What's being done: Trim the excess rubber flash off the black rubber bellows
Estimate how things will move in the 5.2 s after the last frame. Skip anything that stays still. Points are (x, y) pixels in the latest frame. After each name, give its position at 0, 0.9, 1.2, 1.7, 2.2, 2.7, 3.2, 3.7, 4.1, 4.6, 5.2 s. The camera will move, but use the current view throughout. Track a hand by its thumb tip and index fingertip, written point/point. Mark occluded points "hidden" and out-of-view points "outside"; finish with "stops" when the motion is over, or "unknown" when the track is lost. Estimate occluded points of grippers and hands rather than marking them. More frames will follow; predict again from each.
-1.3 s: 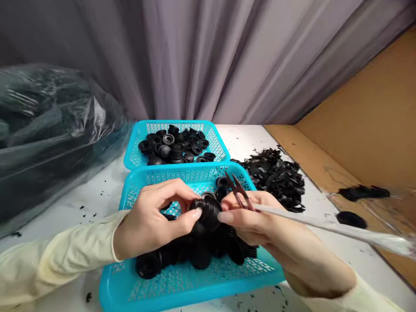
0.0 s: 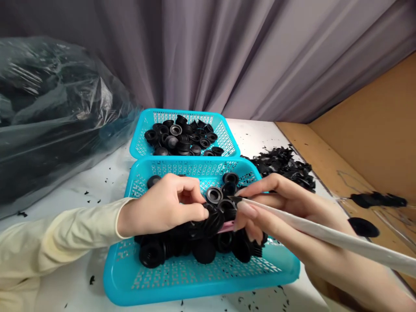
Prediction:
black rubber bellows: (212, 218) (211, 227) (211, 227) (209, 225) (211, 223) (206, 217) (202, 211) hidden hidden hidden hidden
black rubber bellows: hidden hidden hidden hidden hidden hidden hidden (180, 184) (180, 184) (189, 187) (252, 210)
long white-wrapped trimming knife: (332, 235) (298, 208) (300, 208) (301, 242) (306, 222) (310, 219) (314, 230) (385, 234) (328, 228) (332, 231) (323, 276)
left hand: (205, 210)/(194, 211) (204, 217)/(199, 225) (204, 218)/(199, 225) (204, 216)/(197, 226) (202, 214)/(196, 223) (201, 215)/(197, 217) (199, 210)/(199, 208) (183, 140)/(185, 125) (191, 179)/(190, 180) (192, 190)/(198, 178) (259, 197)/(248, 195)
right hand: (243, 202)/(241, 208) (222, 208)/(247, 225) (220, 205)/(243, 224) (216, 213)/(228, 236) (220, 206)/(242, 230) (222, 200)/(246, 225) (221, 207)/(248, 232) (270, 184)/(266, 201) (251, 193)/(254, 211) (264, 193)/(255, 198) (261, 227)/(265, 203)

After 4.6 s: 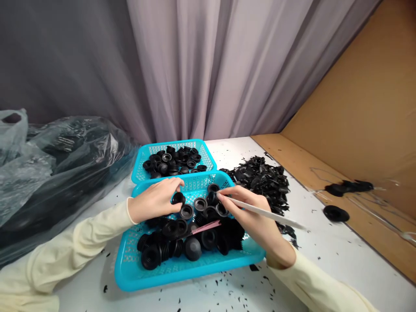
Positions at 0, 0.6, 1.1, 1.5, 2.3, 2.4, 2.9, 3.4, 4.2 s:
black rubber bellows: (178, 200) (211, 206) (212, 207) (208, 201) (211, 211) (212, 211) (210, 212) (208, 211) (204, 219)
long white-wrapped trimming knife: (263, 212) (245, 236) (251, 234) (245, 230) (243, 234) (243, 234) (243, 233) (242, 234) (262, 211)
left hand: (180, 202)/(184, 193) (212, 196)/(211, 197) (205, 211)/(218, 190) (203, 197)/(214, 195) (214, 223)/(218, 203) (214, 220)/(218, 204) (208, 212)/(210, 211) (207, 204)/(201, 212) (202, 209)/(199, 218)
right hand: (221, 194)/(219, 199) (213, 214)/(212, 198) (217, 214)/(213, 197) (215, 213)/(216, 196) (224, 211)/(218, 211) (225, 210)/(218, 212) (223, 211)/(221, 210) (223, 214)/(218, 212) (231, 199)/(216, 190)

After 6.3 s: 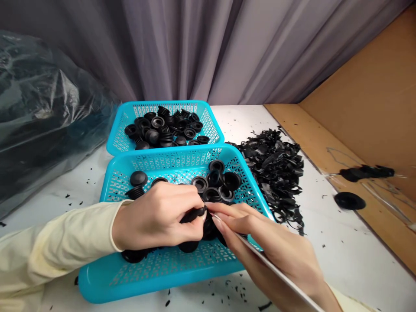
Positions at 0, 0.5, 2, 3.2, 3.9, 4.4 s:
black rubber bellows: (200, 220) (202, 221) (205, 219) (207, 209) (209, 206) (212, 202)
long white-wrapped trimming knife: (270, 264) (319, 255) (319, 263) (361, 273) (363, 248) (350, 270)
left hand: (203, 207)/(197, 221) (205, 210)/(202, 221) (206, 209)/(200, 220) (201, 195)/(208, 202) (199, 201)/(212, 194) (202, 202)/(213, 190)
right hand: (221, 225)/(218, 240) (230, 212)/(231, 229) (234, 219)/(233, 232) (247, 217)/(248, 234) (258, 189)/(250, 198) (266, 183)/(245, 175)

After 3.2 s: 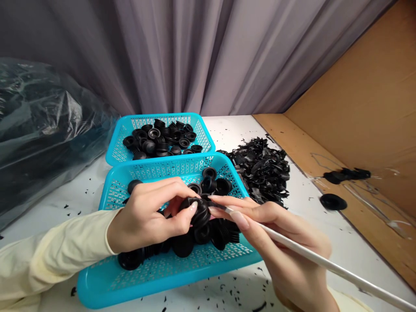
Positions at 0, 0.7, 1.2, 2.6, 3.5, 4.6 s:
black rubber bellows: (197, 211) (199, 209) (202, 205) (198, 222) (207, 205) (206, 212)
long white-wrapped trimming knife: (312, 256) (319, 237) (309, 256) (268, 251) (256, 246) (282, 249)
left hand: (192, 199)/(198, 205) (190, 205)/(201, 199) (193, 206)/(203, 195) (196, 217)/(202, 221) (203, 222)/(211, 196) (203, 221)/(206, 208)
right hand: (231, 217)/(229, 231) (240, 192)/(235, 201) (246, 186)/(229, 180) (209, 214)/(231, 215) (217, 213)/(243, 224) (220, 208)/(244, 211)

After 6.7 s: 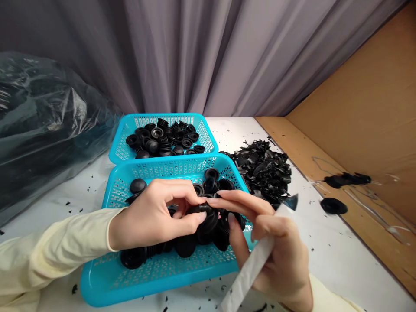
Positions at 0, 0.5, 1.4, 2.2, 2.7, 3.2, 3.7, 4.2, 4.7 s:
black rubber bellows: (205, 218) (204, 215) (206, 207) (203, 197) (195, 182) (188, 172) (189, 178) stops
pink-handled thread snips: (197, 223) (197, 223) (197, 223) (197, 223) (191, 220) (201, 200) (216, 171) stops
long white-wrapped trimming knife: (258, 257) (261, 258) (260, 256) (227, 243) (226, 243) (243, 230) (269, 208) (264, 207) (262, 208)
left hand: (202, 214)/(199, 218) (201, 214)/(204, 208) (203, 207)/(214, 198) (193, 196)/(210, 197) (185, 188)/(206, 182) (185, 180)/(202, 166) (186, 189)/(191, 170) (191, 192)/(193, 166) (191, 193)/(194, 169)
right hand: (231, 227)/(248, 248) (230, 228)/(255, 251) (225, 226)/(249, 249) (202, 219)/(206, 212) (208, 216)/(197, 221) unknown

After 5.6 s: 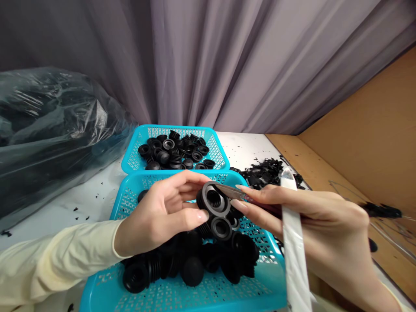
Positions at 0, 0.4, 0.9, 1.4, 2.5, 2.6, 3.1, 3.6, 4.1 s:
pink-handled thread snips: (238, 195) (248, 191) (239, 196) (237, 196) (235, 195) (235, 195) (235, 196) stops
long white-wrapped trimming knife: (293, 243) (309, 241) (295, 242) (292, 242) (288, 243) (288, 243) (289, 243) (287, 246) (285, 245)
left hand: (212, 213)/(221, 185) (209, 212)/(214, 189) (211, 212)/(217, 189) (212, 212)/(217, 188) (207, 209)/(214, 186) (207, 208)/(215, 184) (205, 210)/(220, 187) (199, 207)/(220, 190) (197, 205)/(219, 191)
right hand: (238, 205)/(244, 209) (244, 201)/(249, 205) (238, 201)/(243, 205) (238, 202)/(243, 206) (236, 205)/(239, 204) (236, 204)/(239, 202) (236, 208)/(239, 203) (234, 206)/(237, 206) (233, 206)/(236, 205)

